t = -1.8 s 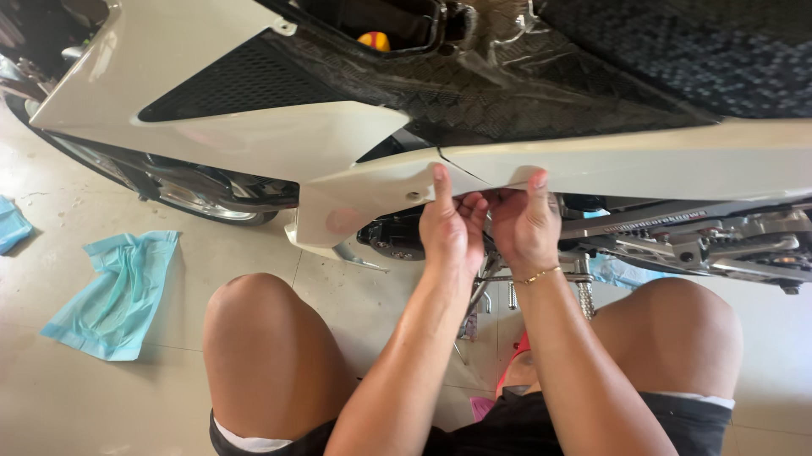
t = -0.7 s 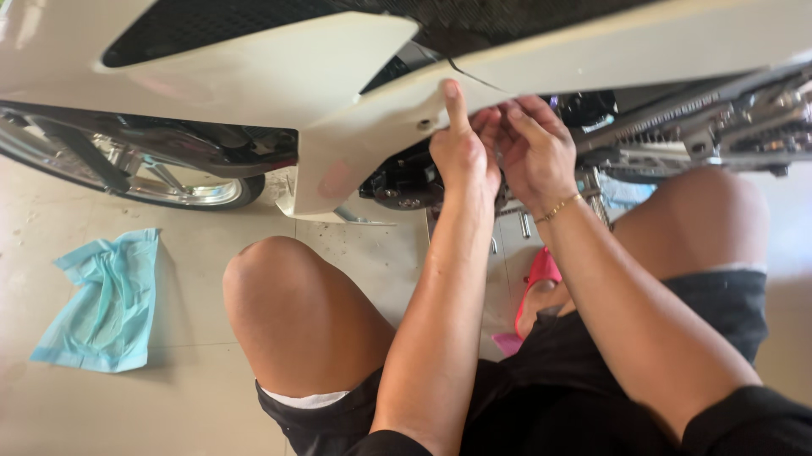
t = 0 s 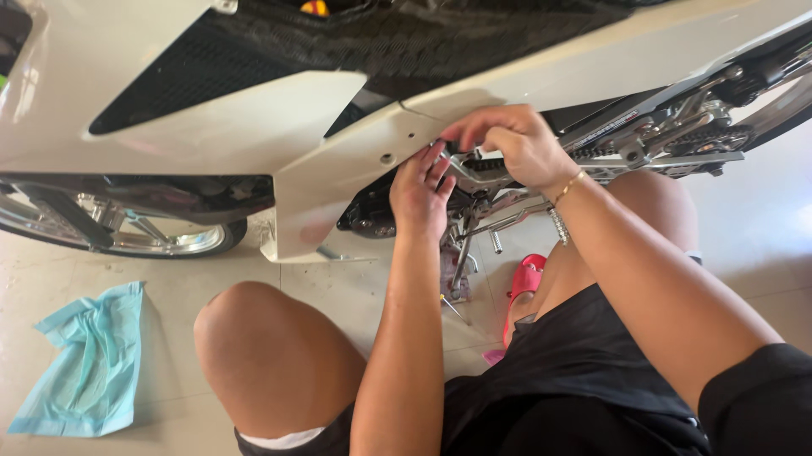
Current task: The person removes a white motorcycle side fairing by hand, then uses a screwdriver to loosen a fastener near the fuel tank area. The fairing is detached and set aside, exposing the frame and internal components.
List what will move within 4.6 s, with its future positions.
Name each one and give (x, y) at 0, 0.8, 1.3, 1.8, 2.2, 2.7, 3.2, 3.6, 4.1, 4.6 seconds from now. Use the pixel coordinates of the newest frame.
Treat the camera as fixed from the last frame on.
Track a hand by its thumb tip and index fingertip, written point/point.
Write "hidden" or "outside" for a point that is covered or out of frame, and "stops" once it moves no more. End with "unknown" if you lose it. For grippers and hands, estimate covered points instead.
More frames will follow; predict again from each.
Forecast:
left hand: (417, 155)/(427, 146) (539, 202)/(530, 203) (617, 269)/(583, 267) (576, 243)/(572, 249) (572, 236)/(549, 249) (563, 235)/(556, 244) (649, 266)/(629, 206) (635, 347)/(545, 278) (539, 303)/(538, 275) (417, 189)/(398, 145)
right hand: (494, 144)/(470, 152) (604, 360)/(658, 344) (686, 244)/(708, 207) (677, 298)/(663, 230) (651, 353)/(620, 294) (640, 344)/(614, 353) (648, 312)/(685, 317) (660, 334)/(656, 305) (677, 312)/(679, 311) (654, 241)/(676, 238)

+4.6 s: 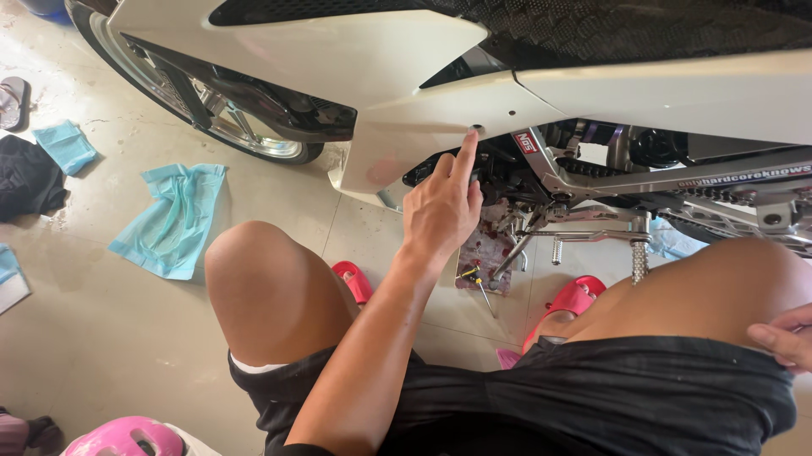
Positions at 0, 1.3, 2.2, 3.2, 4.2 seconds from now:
white motorcycle side fairing: (324, 57) (324, 57) (324, 57) (318, 79) (332, 95)
left hand: (476, 185)/(471, 130) (504, 181)/(500, 190) (381, 378)/(361, 337) (330, 89)/(308, 118) (325, 97)/(349, 111)
right hand: (736, 334)/(767, 342) (721, 313)/(749, 340) (528, 354)/(502, 298) outside outside

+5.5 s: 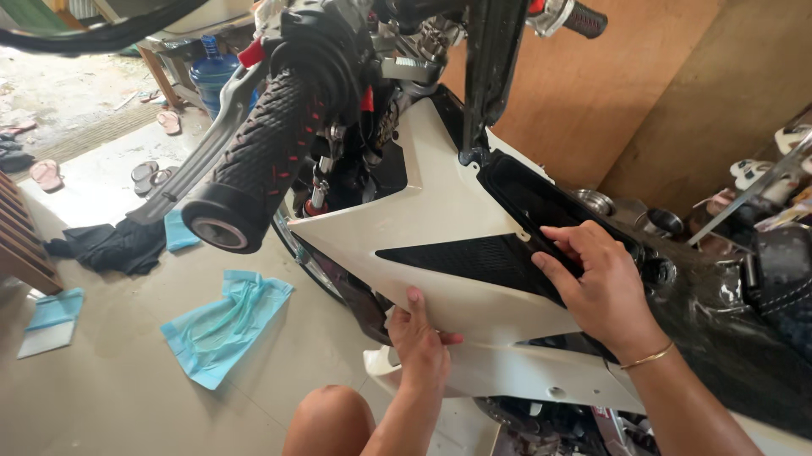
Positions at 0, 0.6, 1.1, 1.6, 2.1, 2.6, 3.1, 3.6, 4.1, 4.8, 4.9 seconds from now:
white motorcycle side fairing: (444, 298) (432, 285) (428, 286) (426, 278) (424, 280) (431, 275) (427, 278) (424, 277) stops
left hand: (410, 287)/(429, 293) (410, 286)/(429, 290) (407, 286)/(429, 287) (404, 285)/(432, 290) (404, 283)/(432, 289) (444, 320)/(427, 322) (506, 333)/(524, 320) (511, 315)/(519, 316) (530, 328)/(526, 314) (506, 343)/(519, 324) (512, 347)/(501, 327)
right hand: (537, 262)/(545, 234) (544, 280)/(557, 245) (578, 346)/(592, 275) (577, 341)/(592, 273) (572, 340)/(590, 278) (583, 311)/(593, 274) (570, 307)/(581, 265) (571, 307)/(577, 258) (576, 310)/(574, 260) (559, 332)/(572, 256) (562, 331)/(574, 258)

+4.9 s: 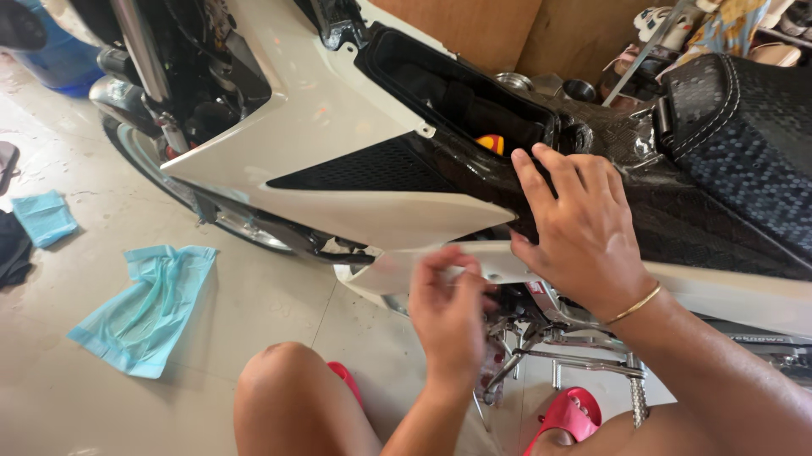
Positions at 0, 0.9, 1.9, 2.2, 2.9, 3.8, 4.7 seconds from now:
left hand: (471, 265)/(457, 246) (472, 239)/(470, 200) (466, 240)/(465, 199) (463, 236)/(465, 198) (467, 237)/(469, 199) (497, 234)/(482, 198) (477, 227)/(485, 204)

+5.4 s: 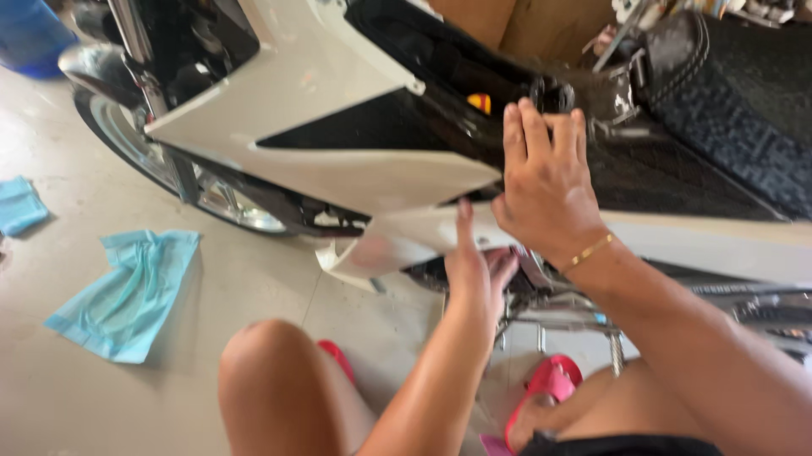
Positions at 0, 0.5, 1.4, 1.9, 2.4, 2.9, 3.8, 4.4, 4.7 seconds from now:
white motorcycle side fairing: (349, 177) (349, 177) (352, 176) (357, 177) (353, 176) (351, 179) (361, 182) (360, 187) (369, 184)
left hand: (466, 207)/(483, 224) (471, 196)/(479, 206) (461, 199)/(469, 209) (487, 196)/(468, 229) (482, 195)/(468, 232) (474, 202)/(463, 230) (474, 202)/(473, 217) (472, 223)/(481, 235) (471, 228)/(487, 237)
right hand: (506, 189)/(515, 105) (508, 196)/(517, 110) (509, 203)/(521, 117) (507, 199)/(523, 117) (507, 207)/(520, 120) (506, 210)/(520, 124) (503, 206)/(533, 119) (531, 51)/outside unknown

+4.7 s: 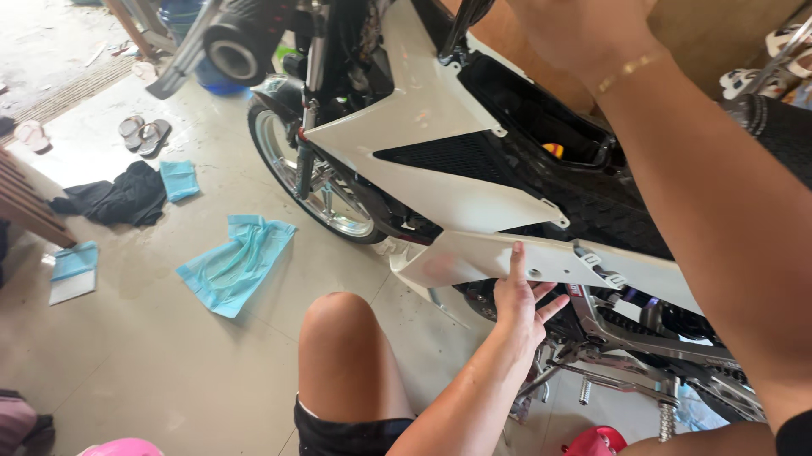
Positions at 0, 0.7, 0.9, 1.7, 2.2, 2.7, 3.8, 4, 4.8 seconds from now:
white motorcycle side fairing: (438, 194) (429, 192) (430, 190) (440, 189) (432, 197) (426, 188) (434, 200) (436, 205) (431, 216)
left hand: (518, 243)/(533, 260) (507, 251)/(527, 268) (508, 257)/(518, 274) (441, 149)/(376, 74) (438, 152)/(389, 106) (434, 142)/(387, 94) (432, 140)/(388, 92) (431, 141)/(386, 91) (426, 152)/(380, 102)

